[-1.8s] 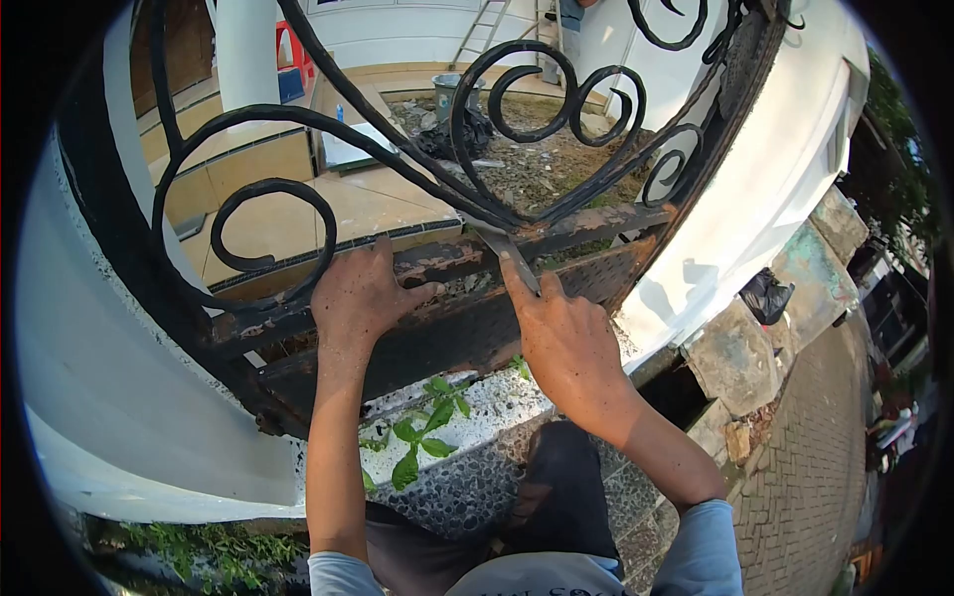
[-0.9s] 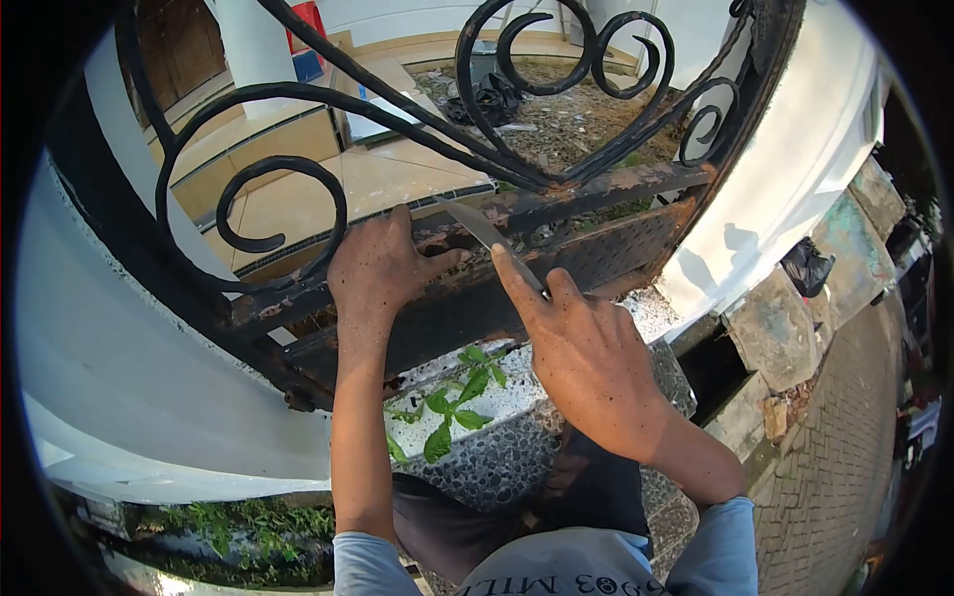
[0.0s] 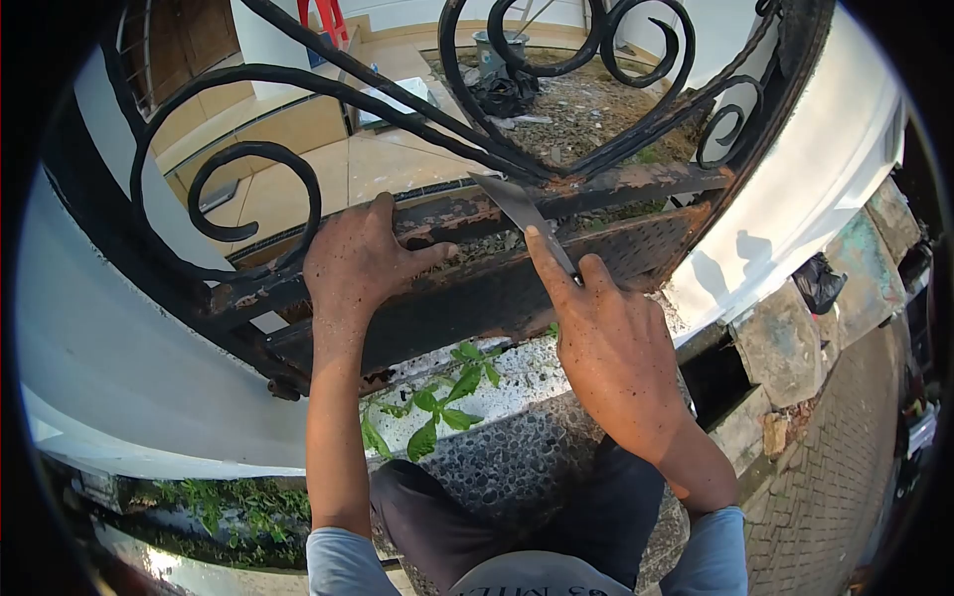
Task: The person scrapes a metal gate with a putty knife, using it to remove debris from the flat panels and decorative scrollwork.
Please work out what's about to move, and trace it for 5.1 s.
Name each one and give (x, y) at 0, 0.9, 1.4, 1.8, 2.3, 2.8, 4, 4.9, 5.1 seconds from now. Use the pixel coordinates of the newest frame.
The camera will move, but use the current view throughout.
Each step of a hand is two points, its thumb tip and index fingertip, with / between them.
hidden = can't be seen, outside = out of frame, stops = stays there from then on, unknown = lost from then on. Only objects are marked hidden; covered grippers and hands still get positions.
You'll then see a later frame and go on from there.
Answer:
metal putty knife with wooden handle: (537, 228) (500, 445) (506, 442) (505, 443) (507, 442) (501, 451) stops
left hand: (447, 257)/(386, 228) (584, 258)/(543, 217) (570, 255)/(539, 208) (563, 247)/(534, 189) (442, 278)/(401, 219) (381, 281)/(336, 243) (494, 277)/(463, 210) (452, 269)/(428, 210) (449, 274)/(423, 215)
right hand: (581, 310)/(554, 229) (520, 454)/(494, 436) (522, 450)/(496, 433) (523, 451)/(494, 432) (522, 451)/(494, 431) (519, 458)/(491, 440) stops

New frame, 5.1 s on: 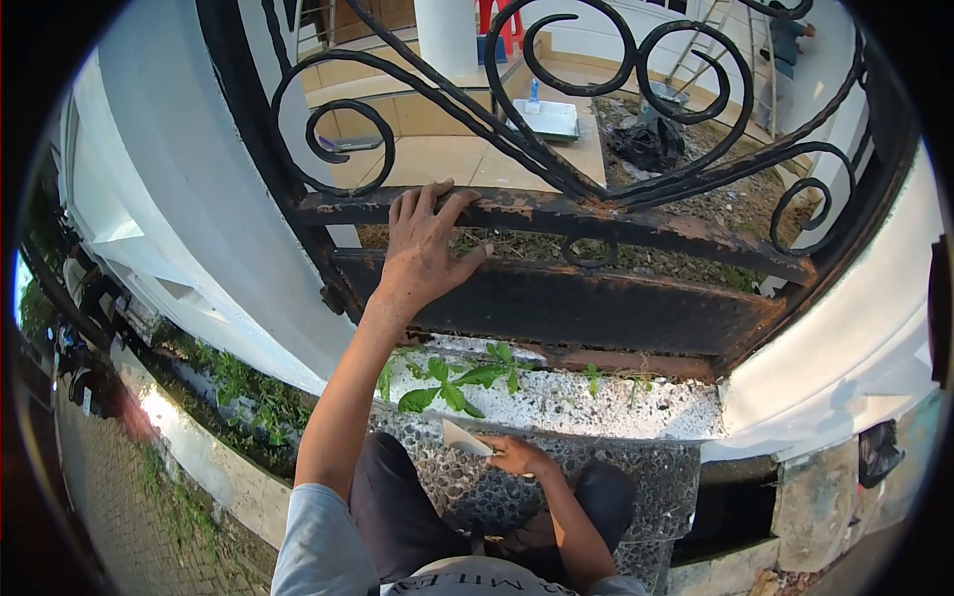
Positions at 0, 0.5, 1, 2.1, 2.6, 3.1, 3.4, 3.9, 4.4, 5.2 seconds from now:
metal putty knife with wooden handle: (480, 447) (480, 448) (515, 436) (521, 207) (523, 209) (515, 221) (513, 225) (510, 221) (523, 223) (524, 195)
left hand: (475, 249)/(467, 192) (463, 230)/(467, 186) (463, 229)/(458, 190) (458, 232)/(448, 201) (457, 231)/(447, 203) (459, 229)/(446, 206) (462, 234)/(449, 202) (461, 222)/(458, 190) (466, 232)/(450, 200) (477, 225)/(452, 195)
right hand: (488, 461)/(474, 435) (487, 463)/(473, 434) (527, 454)/(524, 427) (559, 242)/(528, 196) (564, 250)/(526, 203) (567, 259)/(520, 219) (572, 267)/(516, 227) (574, 276)/(510, 222) (576, 264)/(533, 222) (575, 240)/(530, 197)

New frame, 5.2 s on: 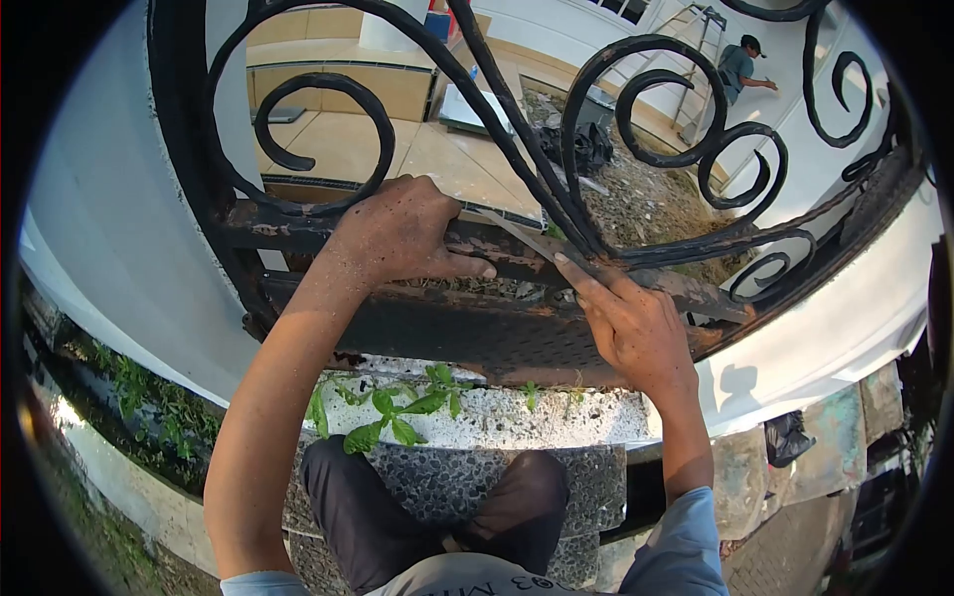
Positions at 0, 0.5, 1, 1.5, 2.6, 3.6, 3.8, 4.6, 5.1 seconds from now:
metal putty knife with wooden handle: (546, 250) (514, 449) (463, 482) (487, 496) (494, 470) (489, 376) (485, 373) (458, 370) (417, 347)
left hand: (474, 271)/(437, 225) (477, 228)/(434, 224) (464, 237)/(437, 222) (311, 300)/(265, 238) (389, 339)/(381, 282) (403, 326)/(349, 285) (402, 327)/(347, 286) (387, 331)/(321, 294) (388, 336)/(318, 297)
right hand: (592, 308)/(562, 260) (520, 475)/(525, 442) (473, 506)/(476, 474) (493, 519)/(496, 488) (497, 495)/(501, 460) (485, 403)/(496, 371) (483, 403)/(493, 372) (455, 400)/(463, 371) (425, 387)/(434, 348)

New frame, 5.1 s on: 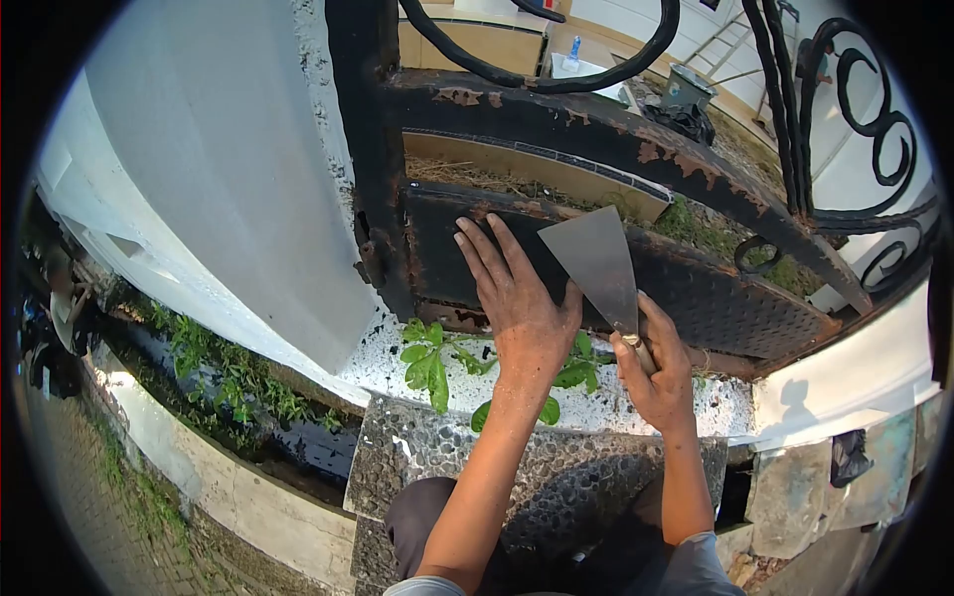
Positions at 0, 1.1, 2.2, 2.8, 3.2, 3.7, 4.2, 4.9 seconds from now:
metal putty knife with wooden handle: (613, 295) (564, 246) (567, 224) (538, 254) (535, 255) (551, 245) (535, 256) (523, 267)
left hand: (566, 282)/(489, 219) (553, 274)/(472, 216) (550, 279)/(475, 217) (563, 273)/(480, 221) (533, 260)/(480, 222) (542, 251)/(490, 217) (496, 254)/(464, 222) (493, 252)/(459, 230)
right hand: (619, 347)/(633, 297) (588, 293)/(579, 238) (608, 259)/(579, 219) (605, 275)/(560, 240) (591, 285)/(555, 249) (591, 281)/(564, 241) (577, 292)/(556, 249) (556, 309)/(544, 265)

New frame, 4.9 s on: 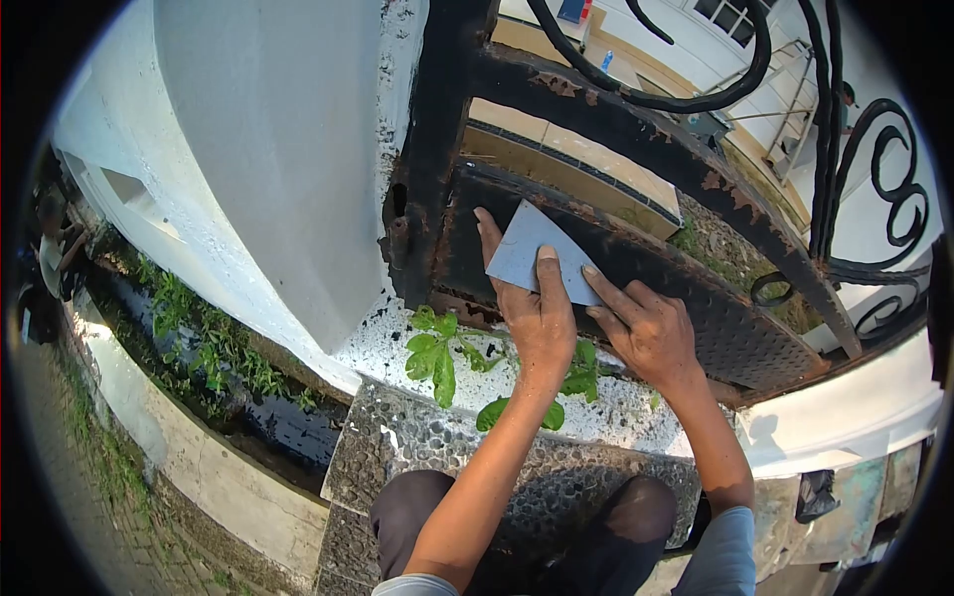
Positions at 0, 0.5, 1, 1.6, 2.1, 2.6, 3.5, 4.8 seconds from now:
metal putty knife with wooden handle: (566, 268) (570, 263) (552, 259) (551, 266) (560, 265) (534, 275) (499, 278) (501, 284)
left hand: (542, 249)/(503, 221) (534, 242)/(529, 229) (532, 244)/(481, 234) (533, 245)/(483, 227) (540, 245)/(483, 232) (559, 260)/(522, 245) (389, 250)/(403, 229) (377, 253)/(384, 239)
right hand: (590, 315)/(587, 269) (598, 309)/(591, 260) (582, 312)/(576, 260) (574, 313)/(573, 265) (583, 315)/(583, 265) (567, 324)/(562, 271) (515, 301)/(491, 287) (513, 301)/(490, 293)

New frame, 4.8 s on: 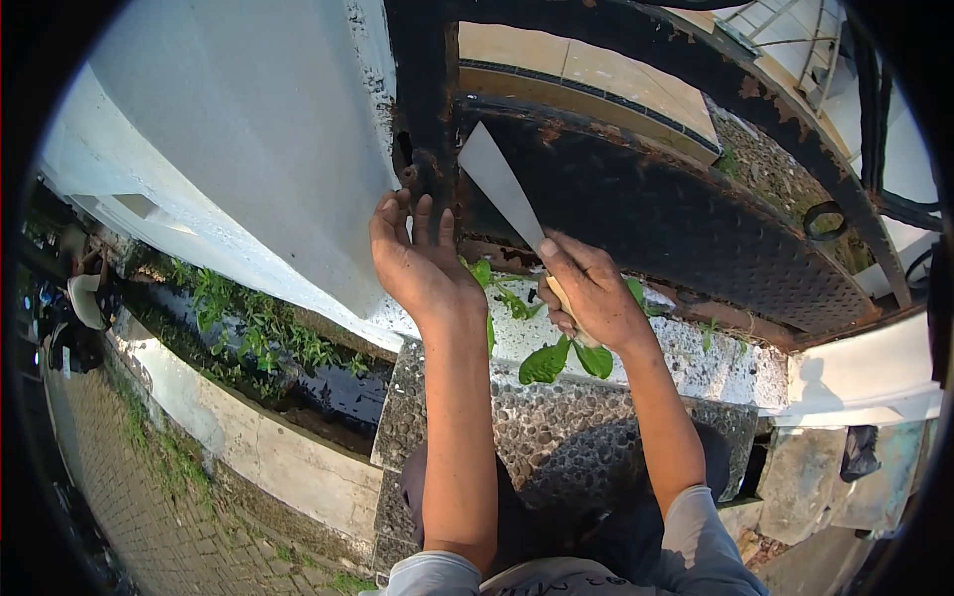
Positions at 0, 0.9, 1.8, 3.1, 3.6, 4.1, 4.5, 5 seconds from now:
metal putty knife with wooden handle: (526, 223) (534, 221) (573, 236) (662, 293) (639, 290) (603, 286) (601, 287) (610, 286)
left hand: (383, 208)/(391, 192) (369, 213)/(380, 195) (462, 187)/(435, 160) (484, 251)/(457, 209) (508, 221)/(466, 175) (503, 231)/(447, 146) (502, 230)/(445, 149) (500, 191)/(455, 160)
right hand: (540, 241)/(517, 235) (550, 232)/(525, 227) (594, 261)/(566, 254) (684, 328)/(650, 303) (662, 325)/(631, 308) (626, 318)/(599, 296) (624, 317)/(596, 297) (633, 323)/(603, 296)

